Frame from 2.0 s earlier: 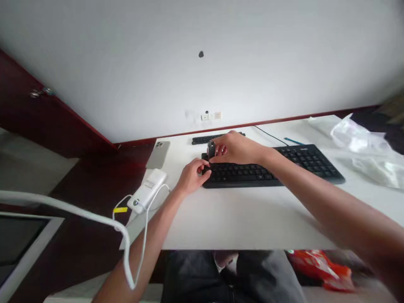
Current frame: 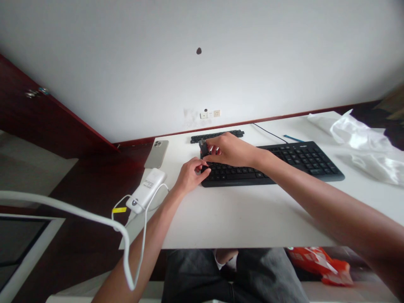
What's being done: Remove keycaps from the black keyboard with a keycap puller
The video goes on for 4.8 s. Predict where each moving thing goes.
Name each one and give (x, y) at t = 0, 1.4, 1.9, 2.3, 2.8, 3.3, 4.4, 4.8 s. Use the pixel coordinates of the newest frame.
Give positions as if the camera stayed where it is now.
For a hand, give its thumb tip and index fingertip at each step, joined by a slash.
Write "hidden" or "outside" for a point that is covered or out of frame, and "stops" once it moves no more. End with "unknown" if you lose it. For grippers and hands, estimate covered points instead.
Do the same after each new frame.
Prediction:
dark keycap puller with wire loop: (204, 149) (213, 140) (213, 140) (213, 140) (214, 141) (210, 142) (213, 147) (211, 142)
right hand: (206, 159)/(209, 157) (213, 151)/(214, 147) (211, 150)/(214, 146) (211, 149)/(214, 146) (211, 149)/(215, 146) (211, 154)/(213, 149) (215, 158)/(211, 155) (212, 153)/(210, 147)

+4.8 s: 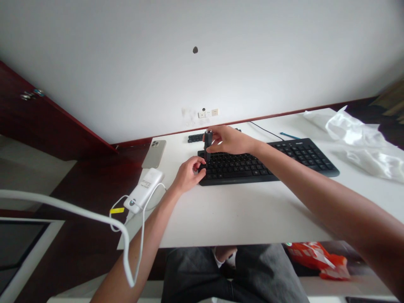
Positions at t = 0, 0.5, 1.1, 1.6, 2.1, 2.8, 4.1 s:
dark keycap puller with wire loop: (208, 141) (208, 140) (208, 138) (207, 142) (219, 135) (231, 141) (231, 141)
right hand: (208, 152)/(206, 145) (210, 150)/(208, 144) (207, 147)/(209, 141) (207, 155)/(208, 148) (215, 139)/(217, 133) (228, 140)/(230, 139) (229, 141)/(230, 139)

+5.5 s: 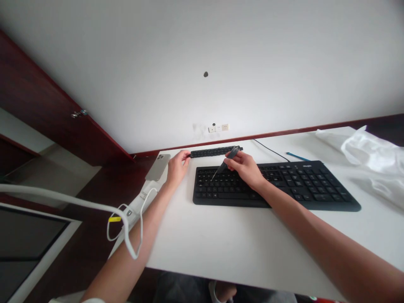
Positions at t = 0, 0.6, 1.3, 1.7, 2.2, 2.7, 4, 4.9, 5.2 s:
dark keycap puller with wire loop: (227, 160) (227, 160) (228, 159) (227, 159) (226, 156) (226, 159) (222, 163) stops
left hand: (190, 158)/(191, 153) (191, 162)/(195, 161) (190, 161)/(192, 159) (191, 159)/(191, 157) (212, 172)/(215, 163) (215, 177)/(217, 166) (206, 172)/(206, 183) (207, 178)/(206, 184) (206, 181)/(207, 184)
right hand: (224, 159)/(226, 158) (223, 160)/(226, 158) (223, 159)/(226, 158) (223, 159)/(226, 158) (224, 155)/(227, 154) (225, 156)/(228, 154) (219, 167)/(223, 159) (213, 170)/(212, 172) (213, 169)/(213, 172)

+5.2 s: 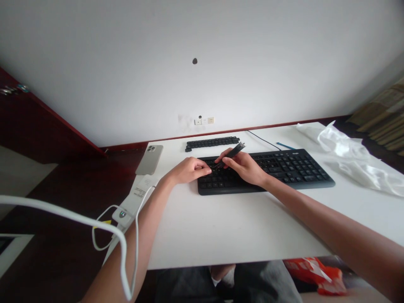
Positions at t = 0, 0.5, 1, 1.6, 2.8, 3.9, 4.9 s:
dark keycap puller with wire loop: (231, 154) (227, 154) (213, 160) (220, 168) (215, 154) (229, 156) (243, 143)
right hand: (223, 158)/(220, 162) (218, 165)/(215, 161) (210, 172)/(207, 171) (213, 175)/(210, 176) (207, 165)/(210, 168) (218, 166)/(216, 168) (230, 145)/(230, 153)

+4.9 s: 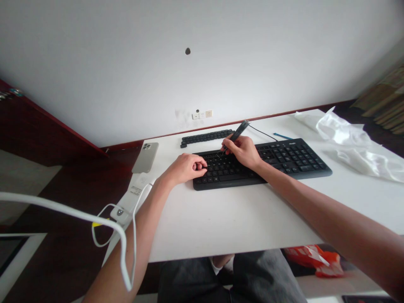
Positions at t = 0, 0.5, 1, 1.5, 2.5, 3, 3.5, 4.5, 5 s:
dark keycap puller with wire loop: (236, 136) (236, 134) (236, 134) (237, 134) (236, 135) (237, 134) (231, 143) (233, 138) (233, 137)
black keycap: (205, 167) (189, 150) (189, 148) (191, 144) (186, 146) stops
left hand: (205, 171)/(206, 169) (189, 153)/(189, 151) (190, 150)/(189, 147) (190, 146)/(191, 146) (190, 147)/(190, 146) (209, 147)/(208, 144) (219, 153)/(209, 164) (203, 145)/(202, 156) (203, 146)/(203, 157)

